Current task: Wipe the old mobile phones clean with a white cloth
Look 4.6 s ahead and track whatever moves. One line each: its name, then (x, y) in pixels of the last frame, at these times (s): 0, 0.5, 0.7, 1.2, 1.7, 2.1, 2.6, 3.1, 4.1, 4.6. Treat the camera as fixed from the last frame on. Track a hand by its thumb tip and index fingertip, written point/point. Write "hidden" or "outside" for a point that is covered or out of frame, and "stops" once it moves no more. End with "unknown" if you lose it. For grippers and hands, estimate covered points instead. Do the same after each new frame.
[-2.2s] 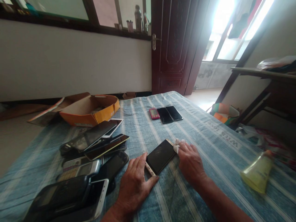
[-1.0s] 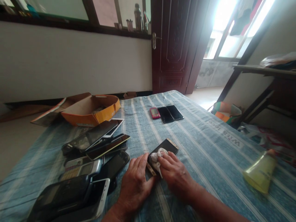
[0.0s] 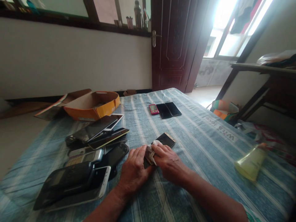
white cloth: (153, 151) (162, 148) (162, 152) (163, 155) (164, 147) (153, 156) (156, 142) (154, 149) (159, 156) (177, 140)
left hand: (153, 161)/(148, 146) (154, 160)/(152, 148) (155, 161)/(155, 147) (158, 164)/(158, 150) (154, 165)/(147, 145) (152, 164)/(147, 144) (153, 164)/(147, 144) (154, 164)/(148, 144) (154, 163)/(150, 146) (155, 165)/(150, 146)
right hand: (156, 159)/(151, 158) (162, 147)/(159, 144) (160, 153)/(156, 149) (161, 158)/(158, 157) (169, 147)/(161, 147) (152, 166)/(151, 167) (160, 143)/(158, 148) (158, 149)/(157, 152) (160, 163)/(159, 166) (184, 143)/(178, 146)

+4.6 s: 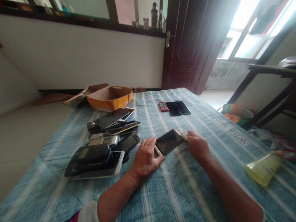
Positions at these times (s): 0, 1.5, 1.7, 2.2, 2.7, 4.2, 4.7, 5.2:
white cloth: (184, 136) (164, 149) (164, 150) (163, 151) (163, 150) (171, 144) (161, 145) (162, 141)
left hand: (162, 156)/(158, 139) (157, 154)/(157, 141) (157, 153)/(157, 141) (157, 154)/(157, 141) (156, 154)/(157, 141) (159, 155)/(159, 142) (159, 154)/(158, 138) (160, 156)/(159, 139)
right hand: (191, 139)/(185, 142) (163, 156)/(162, 158) (162, 157)/(161, 159) (163, 158)/(161, 158) (163, 158)/(162, 159) (176, 146)/(173, 152) (159, 153)/(157, 152) (164, 146)/(162, 148)

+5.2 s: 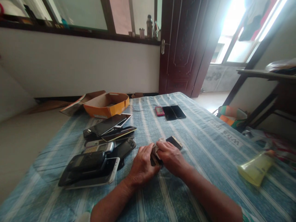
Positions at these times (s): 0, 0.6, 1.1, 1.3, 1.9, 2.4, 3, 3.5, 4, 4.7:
gold smartphone with black screen: (166, 148) (166, 150) (166, 143) (164, 142) (163, 142) (163, 141) (165, 140) (166, 144) (167, 149) (167, 150)
white cloth: (159, 146) (180, 137) (162, 145) (167, 140) (166, 140) (166, 139) (157, 147) (177, 133) (179, 137) (173, 139)
left hand: (157, 162)/(155, 144) (158, 162)/(157, 149) (158, 152)/(157, 152) (157, 151)/(155, 148) (156, 150)/(155, 146) (156, 150)/(155, 146) (154, 151)/(155, 151) (157, 155)/(158, 146) (165, 167)/(160, 147) (166, 161)/(162, 141)
right hand: (160, 151)/(159, 153) (183, 139)/(178, 143) (164, 153)/(158, 152) (171, 144)/(165, 144) (170, 145)/(164, 144) (168, 145)/(162, 145) (160, 153)/(153, 151) (182, 136)/(173, 134) (182, 140)/(176, 140) (174, 143)/(168, 142)

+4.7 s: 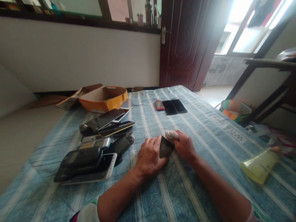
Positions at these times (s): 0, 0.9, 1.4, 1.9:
white cloth: (172, 135) (170, 136) (169, 139) (171, 142)
right hand: (173, 139)/(167, 137) (172, 141)/(169, 144) (173, 143)/(169, 147) (176, 145)/(174, 151)

